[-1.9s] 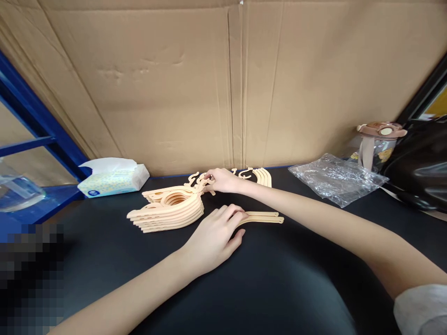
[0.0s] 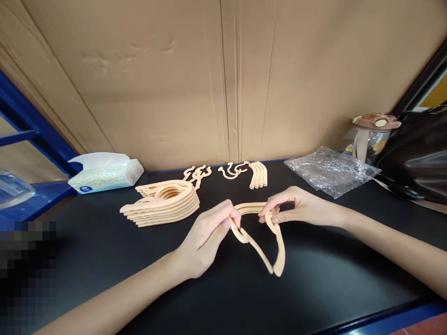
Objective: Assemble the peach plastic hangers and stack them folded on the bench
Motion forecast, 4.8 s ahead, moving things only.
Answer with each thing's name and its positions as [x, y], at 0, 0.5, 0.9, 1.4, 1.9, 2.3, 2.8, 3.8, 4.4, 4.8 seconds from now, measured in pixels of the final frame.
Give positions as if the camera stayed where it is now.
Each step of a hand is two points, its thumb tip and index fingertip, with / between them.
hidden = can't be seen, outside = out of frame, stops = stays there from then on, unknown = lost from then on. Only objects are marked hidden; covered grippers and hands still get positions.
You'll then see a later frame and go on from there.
peach notched hanger end piece: [253, 244] [272, 255] [276, 252] [272, 250] [270, 237] [269, 236] [267, 247] [260, 239] stops
peach notched hanger end piece: [279, 238] [282, 242] [287, 250] [285, 247] [275, 235] [273, 233] [266, 235] [263, 236] stops
left hand: [233, 216]/[237, 235] [250, 249]/[254, 242] [255, 256]/[256, 252] [257, 256]/[263, 244] [256, 248]/[256, 237] [249, 233]/[251, 232] [244, 233]/[251, 230] [250, 249]/[249, 246] [252, 248]/[249, 247] [247, 245]/[247, 244]
right hand: [270, 222]/[258, 220] [265, 225]/[255, 226] [267, 230]/[261, 230] [279, 255]/[274, 251] [275, 236]/[266, 242] [269, 237]/[263, 239] [263, 240]/[258, 238] [264, 241]/[262, 242] [265, 231]/[261, 234] [263, 231]/[260, 234]

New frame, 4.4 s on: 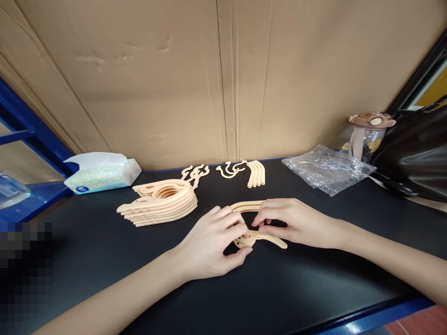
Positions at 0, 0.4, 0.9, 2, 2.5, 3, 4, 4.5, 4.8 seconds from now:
peach hanger hook: [237, 167] [237, 167] [237, 167] [236, 167] [233, 161] [239, 204] [242, 216] [243, 193] [241, 193]
left hand: [249, 246]/[246, 245] [244, 243]/[244, 242] [245, 242]/[243, 238] [246, 232]/[247, 214] [247, 231]/[248, 214] [241, 219]/[243, 209] [233, 209]/[232, 233] [234, 208]/[233, 230] [232, 206]/[230, 228]
right hand: [262, 229]/[258, 232] [261, 229]/[257, 232] [261, 231]/[254, 232] [241, 171]/[240, 170] [239, 163]/[240, 165] [256, 207]/[255, 210] [262, 225]/[252, 220] [261, 229]/[247, 222] [259, 225]/[251, 221]

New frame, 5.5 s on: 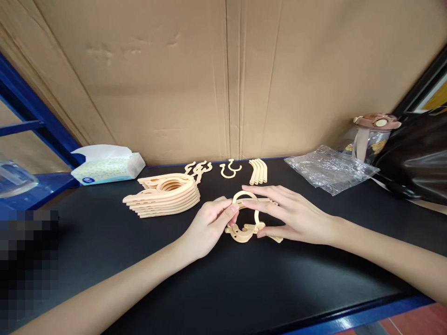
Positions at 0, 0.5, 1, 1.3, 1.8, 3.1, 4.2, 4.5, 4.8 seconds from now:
peach hanger hook: [250, 196] [256, 186] [258, 179] [256, 180] [255, 187] [263, 196] [266, 197] [269, 193] [267, 191]
peach curved hanger arm: [247, 206] [249, 205] [248, 205] [248, 205] [247, 205] [225, 227] [222, 211] stops
left hand: [239, 204]/[232, 227] [232, 206]/[230, 213] [234, 209]/[227, 213] [231, 209]/[227, 212] [231, 209]/[227, 212] [227, 186]/[234, 188] [241, 214]/[243, 209] [246, 219]/[244, 211] [245, 218]/[242, 212]
right hand: [260, 231]/[242, 203] [259, 217]/[250, 198] [261, 202]/[254, 192] [261, 206]/[254, 194] [259, 214]/[251, 200] [258, 214]/[261, 204] [261, 208]/[259, 206] [263, 201]/[262, 202] [261, 203]/[260, 204]

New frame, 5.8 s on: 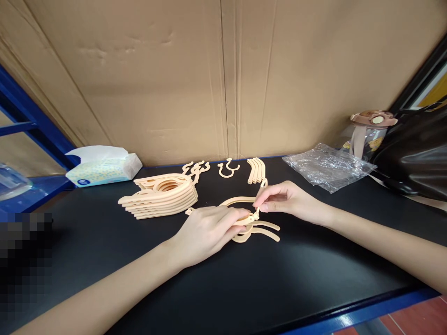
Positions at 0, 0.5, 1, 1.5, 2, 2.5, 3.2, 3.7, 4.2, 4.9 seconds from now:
peach hanger hook: [264, 191] [264, 190] [264, 189] [264, 188] [263, 188] [259, 189] [246, 183] [227, 180] [219, 176] [225, 184]
peach curved hanger arm: [223, 220] [223, 220] [222, 221] [221, 221] [220, 221] [217, 220] [210, 226] [209, 234] [204, 232] [204, 236]
left hand: [243, 225]/[246, 218] [242, 228]/[247, 219] [243, 227]/[247, 216] [242, 223]/[242, 220] [240, 223]/[241, 222] [244, 221]/[241, 214] [241, 211]/[236, 223] [234, 198]/[231, 204] [229, 192]/[235, 191] [232, 195]/[238, 200]
right hand: [259, 209]/[254, 210] [259, 210]/[255, 211] [256, 208]/[255, 211] [255, 209]/[252, 212] [253, 210]/[251, 213] [253, 212]/[248, 215] [263, 196]/[258, 173] [258, 197]/[249, 195] [254, 198]/[252, 194] [252, 207]/[249, 206]

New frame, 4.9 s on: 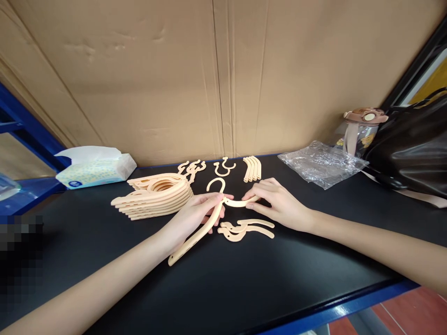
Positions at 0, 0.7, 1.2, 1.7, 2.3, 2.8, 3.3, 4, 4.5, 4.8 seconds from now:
peach hanger hook: [220, 182] [224, 182] [224, 183] [224, 179] [226, 181] [227, 181] [228, 183] [230, 183] [235, 198] [238, 192]
peach curved hanger arm: [199, 235] [200, 237] [199, 237] [199, 238] [199, 238] [199, 238] [198, 239] [196, 231] [204, 224] [204, 224]
peach curved hanger arm: [242, 203] [243, 202] [243, 205] [243, 208] [245, 210] [245, 210] [246, 211] [248, 209] [244, 199] [247, 189]
left hand: [227, 193]/[234, 199] [230, 196]/[235, 202] [230, 199]/[235, 201] [230, 200]/[234, 199] [230, 201]/[235, 201] [232, 202]/[236, 202] [233, 203]/[237, 207] [230, 206]/[222, 228] [238, 219]/[225, 229] [240, 219]/[227, 228]
right hand: [248, 206]/[245, 204] [248, 203]/[244, 200] [248, 205]/[244, 204] [248, 207]/[245, 208] [247, 210]/[249, 210] [247, 209]/[249, 211] [249, 210]/[250, 213] [248, 216]/[253, 208] [249, 211]/[249, 203] [249, 215]/[238, 202]

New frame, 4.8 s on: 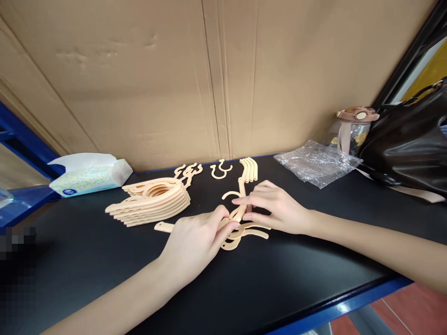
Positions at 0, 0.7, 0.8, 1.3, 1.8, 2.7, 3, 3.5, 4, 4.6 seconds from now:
peach notched hanger end piece: [244, 226] [244, 226] [244, 226] [244, 226] [244, 226] [244, 226] [246, 225] [244, 225] [243, 222] [232, 213]
peach hanger hook: [234, 195] [244, 179] [241, 187] [243, 199] [244, 202] [247, 204] [248, 205] hidden hidden hidden
peach curved hanger arm: [200, 228] [241, 212] [243, 216] [245, 214] [245, 215] [247, 214] [248, 214] [238, 218] [241, 206] [242, 199]
peach curved hanger arm: [242, 192] [245, 173] [241, 182] [243, 191] [243, 195] [246, 198] [243, 201] [240, 202] [242, 188] [247, 181]
left hand: [236, 222]/[223, 231] [224, 216]/[229, 210] [226, 219]/[233, 214] [225, 215]/[233, 210] [227, 218]/[239, 215] [224, 216]/[238, 214] [240, 239]/[233, 238] [237, 233]/[234, 237] [228, 230]/[235, 233] [218, 212]/[223, 207]
right hand: [245, 218]/[234, 205] [255, 187]/[251, 189] [256, 193]/[251, 197] [259, 196]/[251, 190] [258, 195]/[250, 195] [261, 197]/[249, 197] [249, 199]/[245, 200] [243, 219]/[244, 220] [245, 209]/[248, 210] [249, 201]/[250, 204]

